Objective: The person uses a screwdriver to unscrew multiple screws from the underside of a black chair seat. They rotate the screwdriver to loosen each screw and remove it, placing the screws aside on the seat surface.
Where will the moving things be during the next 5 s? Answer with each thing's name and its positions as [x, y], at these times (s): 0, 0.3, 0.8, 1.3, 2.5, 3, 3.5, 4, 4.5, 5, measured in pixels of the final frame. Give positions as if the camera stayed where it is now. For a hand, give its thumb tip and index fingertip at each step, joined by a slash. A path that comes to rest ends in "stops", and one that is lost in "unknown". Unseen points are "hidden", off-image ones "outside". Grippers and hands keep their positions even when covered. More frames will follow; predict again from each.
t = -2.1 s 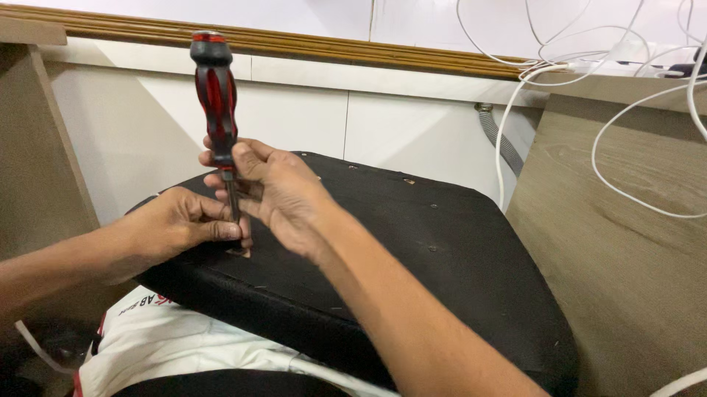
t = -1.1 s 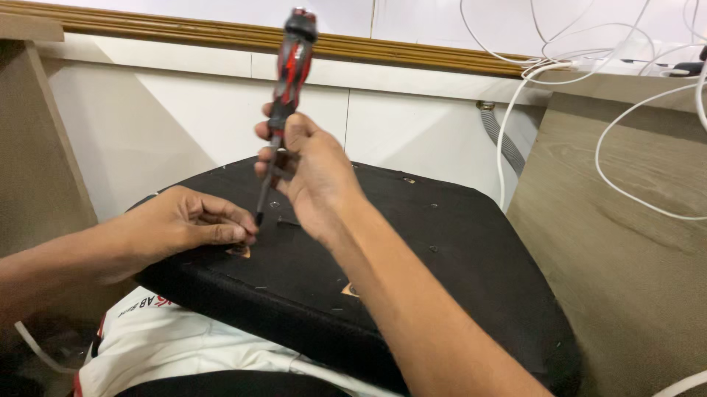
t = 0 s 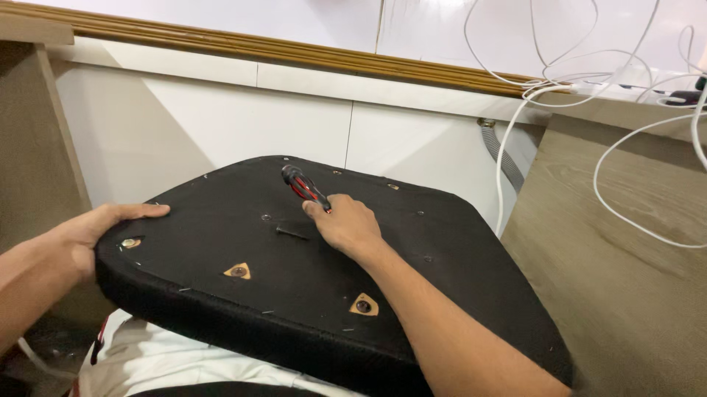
red and black screwdriver: [312, 193] [341, 192] [464, 226] [467, 211] [347, 176] [408, 145] [376, 143] [363, 147] [358, 142] [359, 152]
black chair seat: [329, 260] [298, 255] [296, 252] [304, 245] [292, 245] stops
long black screw: [292, 233] [292, 233] [292, 233] [292, 233] [333, 221] hidden hidden hidden hidden hidden
black screw: [363, 305] [363, 305] [363, 305] [363, 305] [363, 305] [363, 305] [342, 280] stops
left hand: [160, 213]/[159, 230] [122, 221]/[124, 245] [120, 220]/[128, 234] [141, 212]/[146, 224] [326, 222]/[330, 213] [335, 216]/[342, 217] [353, 256]/[354, 263] [348, 262]/[346, 275] [354, 259]/[357, 259] [358, 266]/[357, 269]
right hand: [305, 205]/[325, 228] [342, 206]/[364, 224] [460, 238]/[480, 244] [458, 224]/[471, 237] [343, 188]/[350, 209] [405, 149]/[379, 174] [375, 144]/[351, 175] [336, 116]/[342, 172] [347, 147]/[342, 153] [363, 179]/[346, 180]

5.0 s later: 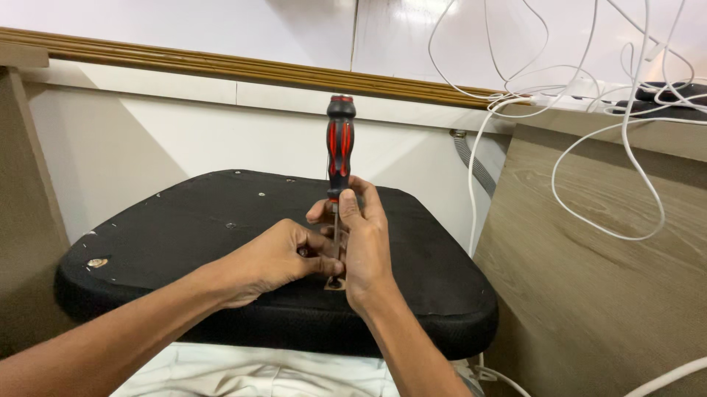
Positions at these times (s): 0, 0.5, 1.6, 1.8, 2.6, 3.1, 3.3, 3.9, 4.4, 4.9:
right hand: [344, 189]/[328, 189] [351, 185]/[335, 190] [351, 185]/[335, 188] [345, 186]/[342, 187] [343, 189]/[339, 185] [356, 189]/[328, 190] [343, 185]/[338, 184] stops

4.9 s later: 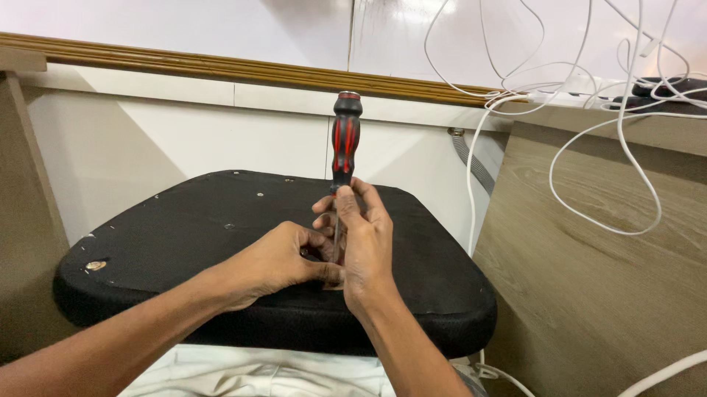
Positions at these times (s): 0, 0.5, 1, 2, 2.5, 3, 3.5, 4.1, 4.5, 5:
red and black screwdriver: [344, 159] [339, 159] [352, 159] [335, 156] [348, 156] [340, 157] [360, 159] [343, 154] stops
left hand: [343, 277]/[329, 281] [341, 275]/[336, 278] [341, 269]/[338, 278] [337, 273]/[329, 275] [338, 269]/[333, 273] [339, 272]/[332, 273] [340, 271]/[335, 273] [338, 270]/[329, 274] [339, 264]/[330, 271] [339, 265]/[337, 267]
right hand: [340, 187]/[334, 187] [342, 188]/[329, 187] [333, 189]/[324, 187] [342, 183]/[327, 183] [341, 184]/[335, 183] [351, 182]/[330, 183] [344, 186]/[341, 186] [343, 186]/[330, 189] [326, 190]/[337, 181] [349, 182]/[322, 188]

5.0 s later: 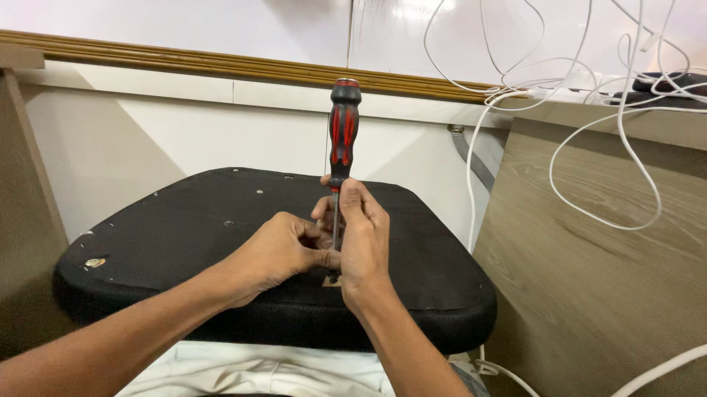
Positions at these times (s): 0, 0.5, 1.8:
red and black screwdriver: [341, 149] [348, 150] [321, 149]
right hand: [347, 179]/[321, 185] [352, 183]/[323, 188] [318, 203]/[313, 200]

